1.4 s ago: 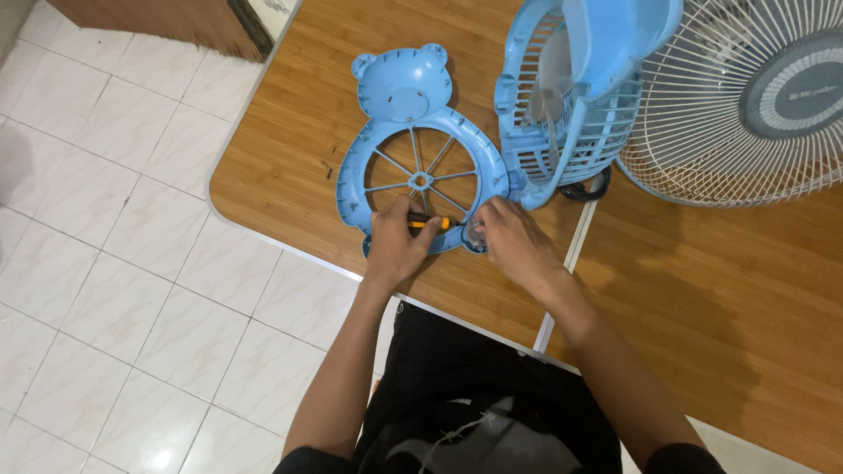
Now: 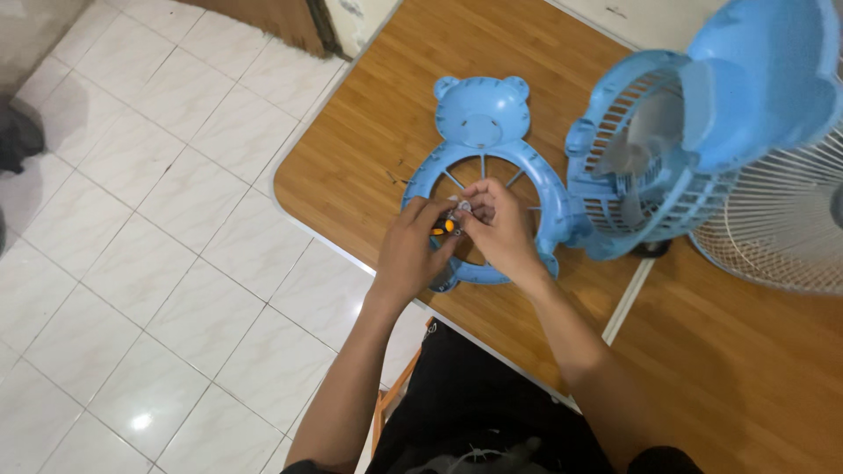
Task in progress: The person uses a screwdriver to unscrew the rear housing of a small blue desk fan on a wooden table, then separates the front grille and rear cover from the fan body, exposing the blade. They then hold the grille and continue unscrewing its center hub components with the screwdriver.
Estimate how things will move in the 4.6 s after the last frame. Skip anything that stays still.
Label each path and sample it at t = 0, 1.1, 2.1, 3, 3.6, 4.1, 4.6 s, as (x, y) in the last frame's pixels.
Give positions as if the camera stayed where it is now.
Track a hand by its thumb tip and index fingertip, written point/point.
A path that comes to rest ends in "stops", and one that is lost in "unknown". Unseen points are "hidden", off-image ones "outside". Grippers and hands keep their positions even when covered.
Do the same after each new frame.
black and orange screwdriver: (444, 226) (365, 188) (422, 235) hidden hidden (439, 242) (411, 229)
grey round paw-print insert: (461, 211) (367, 179) stops
left hand: (459, 238)/(454, 203) (378, 198)/(362, 172) (429, 243)/(431, 225) (433, 243)/(436, 210) (434, 253)/(439, 221) (435, 258)/(438, 235) (410, 231)/(407, 212)
right hand: (456, 211)/(462, 195) (446, 217)/(442, 200) (435, 263)/(438, 250) (437, 263)/(442, 255) stops

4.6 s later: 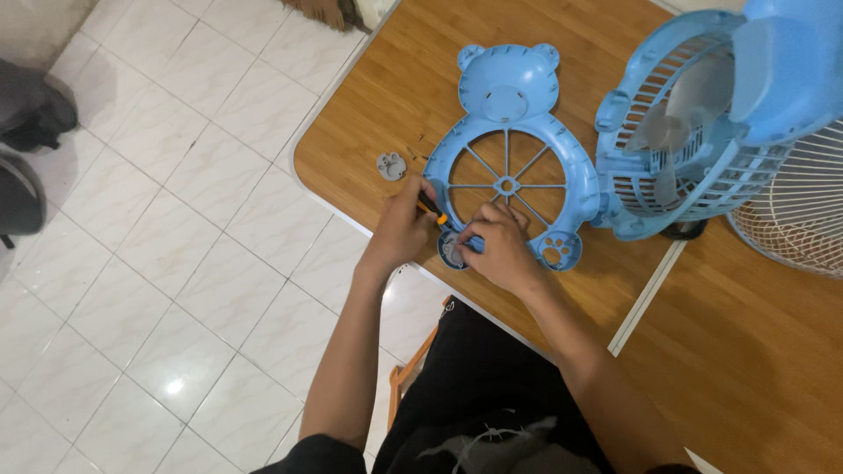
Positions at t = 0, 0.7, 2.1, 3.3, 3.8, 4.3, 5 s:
black and orange screwdriver: (433, 213) (442, 202) (455, 195) (447, 190) (445, 195) (451, 197) (453, 203)
left hand: (432, 216)/(429, 196) (450, 209)/(441, 167) (454, 210)/(455, 164) (451, 203)/(439, 159) (450, 208)/(441, 168) (454, 209)/(446, 166) (457, 221)/(451, 169)

